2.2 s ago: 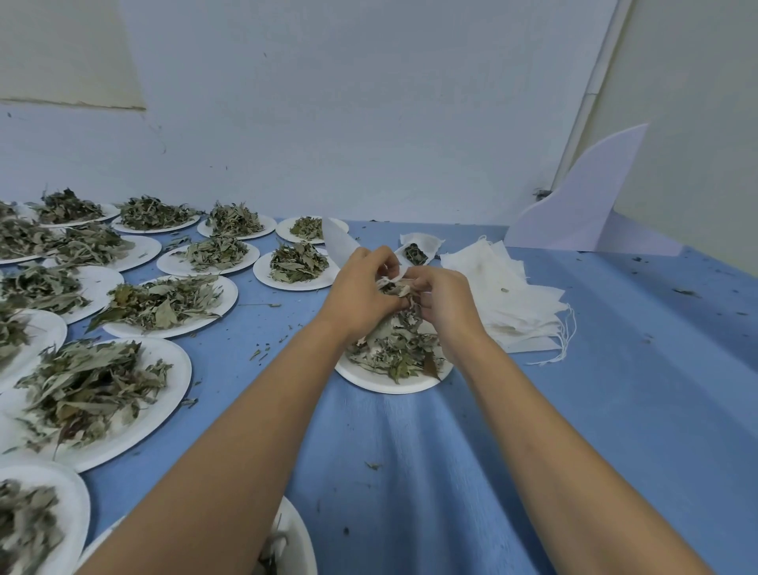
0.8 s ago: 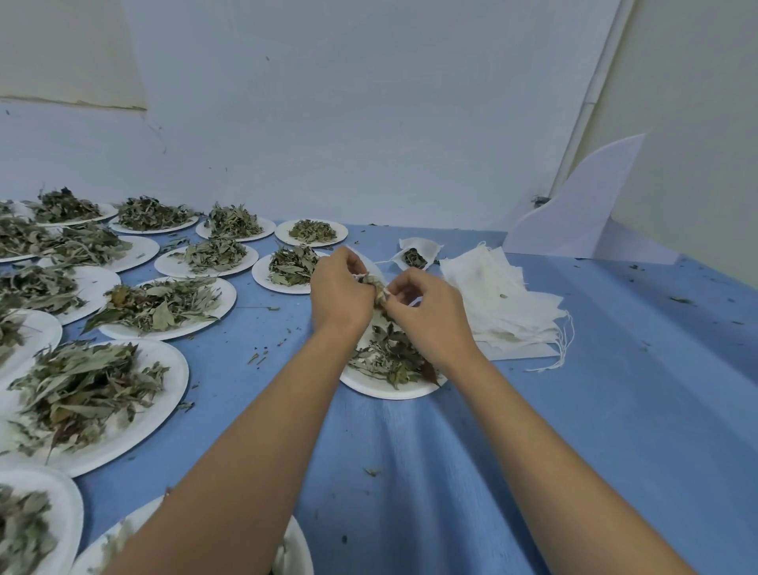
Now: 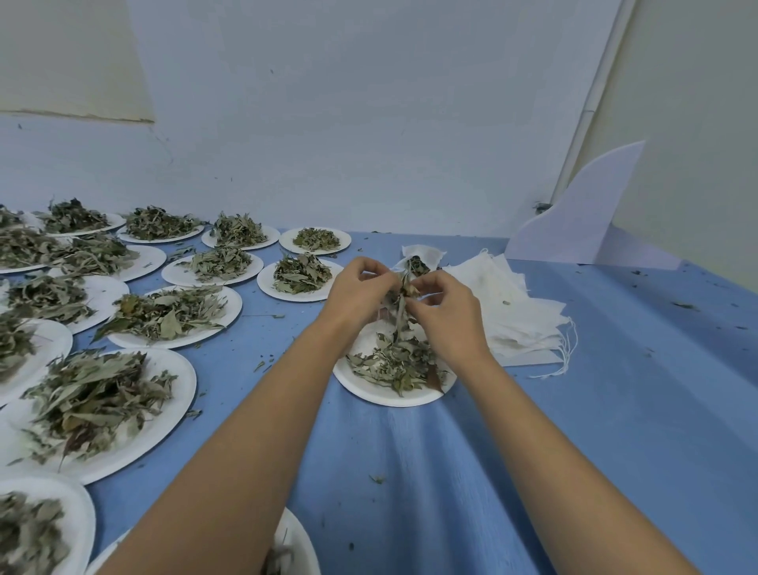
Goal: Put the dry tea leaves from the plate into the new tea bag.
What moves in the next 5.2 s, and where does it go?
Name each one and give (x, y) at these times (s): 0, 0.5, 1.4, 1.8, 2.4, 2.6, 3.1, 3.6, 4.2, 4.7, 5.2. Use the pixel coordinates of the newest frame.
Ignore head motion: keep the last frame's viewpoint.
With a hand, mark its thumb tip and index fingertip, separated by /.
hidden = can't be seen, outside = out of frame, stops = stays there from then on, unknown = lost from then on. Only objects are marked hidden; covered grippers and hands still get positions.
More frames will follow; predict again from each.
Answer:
white drawstring tea bag: (397, 288) (393, 289) (388, 288) (385, 286) (392, 292) (394, 291) (390, 285) (381, 270) (401, 273) (393, 279) (383, 281)
left hand: (399, 281)/(392, 276) (383, 290)/(378, 282) (396, 295)/(380, 281) (368, 290)/(364, 281) (393, 296)/(380, 284) (386, 293)/(381, 284) (403, 290)/(382, 281) (377, 277)/(361, 274) (401, 283)/(401, 270) (401, 283)/(394, 275) (380, 286)/(375, 279)
right hand: (405, 296)/(409, 286) (403, 297)/(401, 281) (409, 298)/(403, 285) (423, 304)/(409, 274) (412, 297)/(404, 265) (419, 298)/(409, 270) (408, 302)/(394, 272) (413, 282)/(420, 264) (408, 284)/(398, 283) (405, 283)/(402, 271) (413, 276)/(397, 271)

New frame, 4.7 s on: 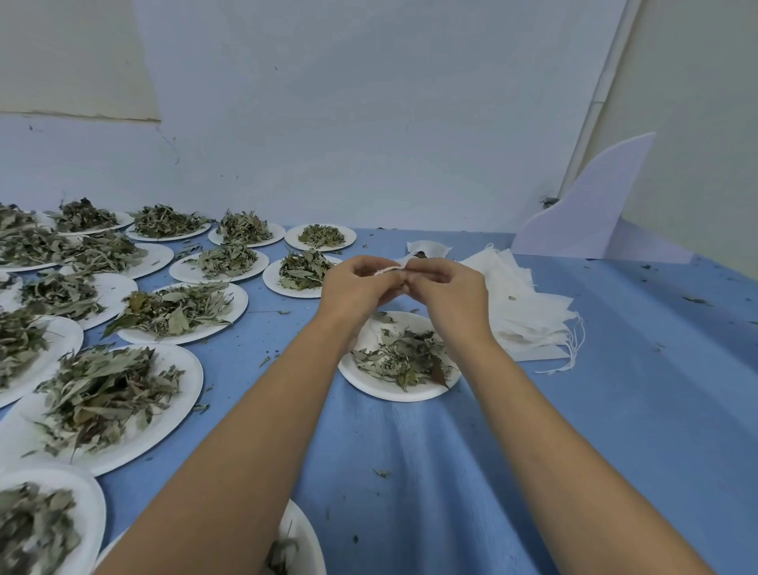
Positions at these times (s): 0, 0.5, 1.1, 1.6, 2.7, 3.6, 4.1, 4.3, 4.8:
white drawstring tea bag: (397, 274) (388, 276) (363, 262) (367, 260) (372, 258) (380, 255) (395, 290) (403, 294) (361, 271)
bunch of dry tea leaves: (404, 357) (404, 357) (395, 348) (405, 348) (383, 311) (425, 303) (423, 310) (428, 311) (424, 303)
left hand: (405, 278)/(398, 270) (384, 282)/(379, 274) (350, 264)/(347, 255) (352, 264)/(349, 257) (362, 260)/(352, 255) (387, 291)/(395, 283) (411, 293)/(405, 288) (428, 309)/(415, 290) (430, 310)/(420, 281)
right hand: (409, 278)/(406, 266) (417, 271)/(401, 266) (365, 351)/(363, 326) (378, 308)/(381, 280) (404, 310)/(392, 300) (421, 294)/(419, 288) (417, 296)/(417, 287) (420, 296)/(419, 287) (424, 291)/(417, 282)

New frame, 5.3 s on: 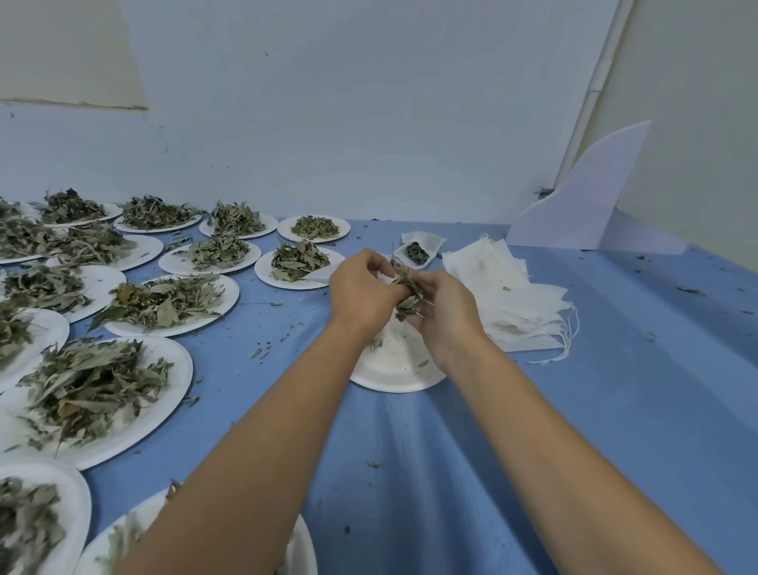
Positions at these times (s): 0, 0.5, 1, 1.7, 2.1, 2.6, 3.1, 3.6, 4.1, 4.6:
white drawstring tea bag: (381, 275) (386, 274) (392, 273) (400, 270) (395, 273) (397, 278) (379, 283) (402, 284) (393, 277) (399, 280)
bunch of dry tea leaves: (409, 293) (395, 283) (387, 283) (387, 270) (385, 281) (398, 281) (370, 282) (398, 296) (399, 290) (400, 285)
left hand: (406, 288)/(393, 274) (392, 291)/(381, 274) (377, 289)/(373, 274) (365, 277)/(374, 265) (385, 291)/(374, 281) (394, 305)/(387, 280) (367, 277)/(361, 276) (404, 282)/(390, 286) (390, 297)/(376, 290) (392, 286)/(378, 270)
right hand: (418, 286)/(396, 275) (415, 275)/(410, 264) (406, 283)/(400, 278) (398, 293)/(395, 287) (388, 294)/(402, 285) (408, 279)/(414, 279) (380, 293)/(384, 285) (408, 284)/(417, 286) (403, 288)/(413, 281) (414, 279)/(416, 273)

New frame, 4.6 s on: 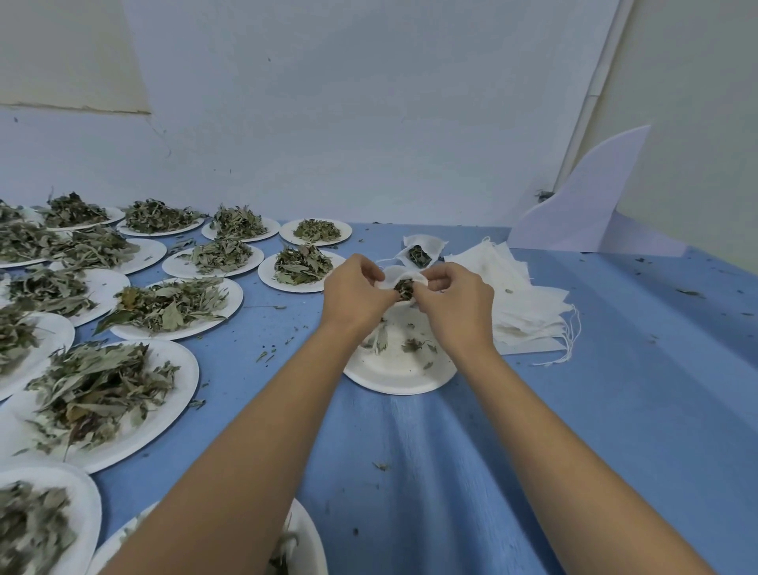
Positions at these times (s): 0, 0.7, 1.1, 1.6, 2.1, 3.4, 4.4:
white drawstring tea bag: (403, 283) (392, 279) (395, 283) (385, 276) (367, 265) (342, 249) (346, 251)
bunch of dry tea leaves: (404, 288) (394, 290) (395, 285) (382, 279) (364, 259) (337, 241) (344, 244)
left hand: (396, 289)/(382, 274) (370, 288)/(369, 271) (378, 282)/(383, 276) (365, 278)/(364, 269) (344, 240)/(343, 242) (313, 232)/(313, 234) (324, 233)/(324, 234)
right hand: (418, 282)/(420, 276) (412, 287)/(399, 291) (404, 279)/(408, 282) (381, 276)/(398, 278) (412, 340)/(396, 341) (377, 320)/(367, 328) (394, 322)/(383, 326)

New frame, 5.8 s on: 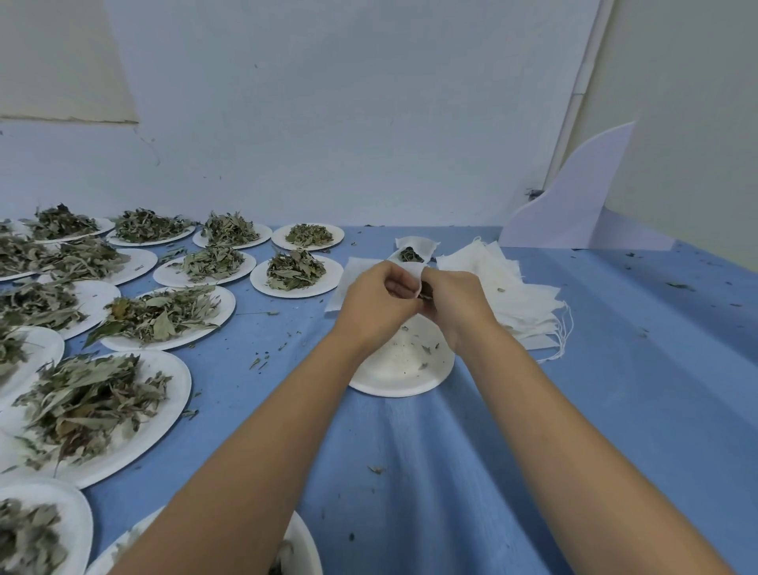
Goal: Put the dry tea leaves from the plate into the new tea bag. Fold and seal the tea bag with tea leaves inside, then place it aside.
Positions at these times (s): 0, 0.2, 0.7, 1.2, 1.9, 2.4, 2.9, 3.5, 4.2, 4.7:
white drawstring tea bag: (370, 274) (399, 278) (400, 284) (382, 279) (388, 299) (393, 276) (452, 196) (450, 243) stops
bunch of dry tea leaves: hidden hidden (397, 283) (393, 290) (388, 299) (394, 275) (422, 259) (449, 244) stops
white drawstring tea bag: hidden hidden hidden hidden hidden hidden hidden hidden (453, 278) (434, 262)
left hand: (423, 303)/(416, 287) (416, 293)/(402, 284) (388, 286)/(383, 282) (365, 292)/(367, 284) (380, 287)/(374, 288) (386, 265)/(383, 262) (431, 207)/(443, 194) (419, 237)/(436, 229) (423, 267)/(431, 269) (424, 244)/(433, 267)
right hand: (422, 290)/(415, 285) (412, 280)/(403, 284) (419, 265)/(414, 269) (379, 280)/(385, 291) (389, 292)/(399, 279) (394, 275)/(400, 266) (470, 209)/(458, 186) (470, 212)/(463, 204) (472, 275)/(468, 283) (454, 277)/(441, 256)

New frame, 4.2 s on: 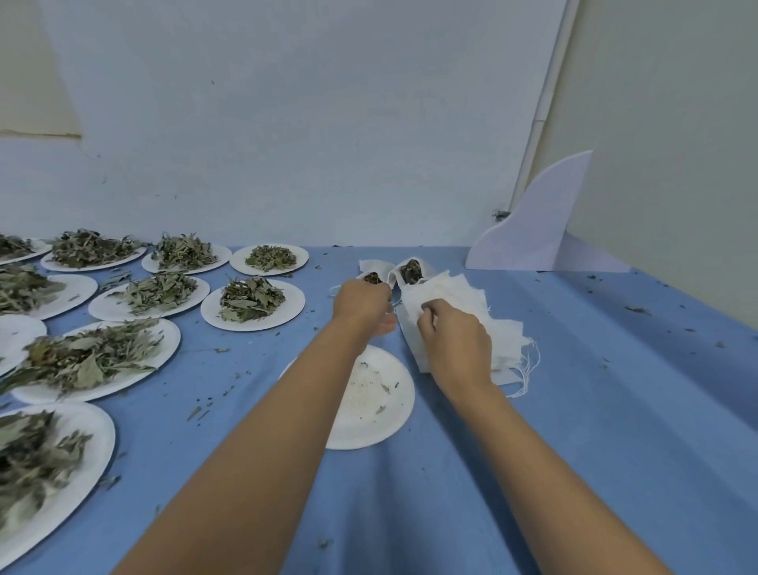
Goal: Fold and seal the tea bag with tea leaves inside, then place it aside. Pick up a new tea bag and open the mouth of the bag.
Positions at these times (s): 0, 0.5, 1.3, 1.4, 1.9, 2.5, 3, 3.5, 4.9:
white drawstring tea bag: (415, 311) (394, 296) (357, 319) (357, 322) (363, 325) (302, 303) (276, 292) (283, 281) (289, 285)
white paper plate of dry leaves: outside outside outside outside outside outside outside (195, 556) (343, 394)
left hand: (383, 300)/(391, 302) (383, 278)/(392, 301) (333, 304)/(334, 306) (326, 306)/(324, 309) (333, 315)/(338, 310) (263, 283)/(274, 301) (233, 269)/(251, 281) (237, 257)/(257, 268) (256, 294)/(256, 280)
right hand: (433, 308)/(430, 315) (413, 313)/(400, 290) (368, 323)/(378, 303) (387, 326)/(379, 313) (373, 333)/(373, 307) (300, 349)/(302, 353) outside (283, 460)/(292, 461) (378, 321)/(375, 315)

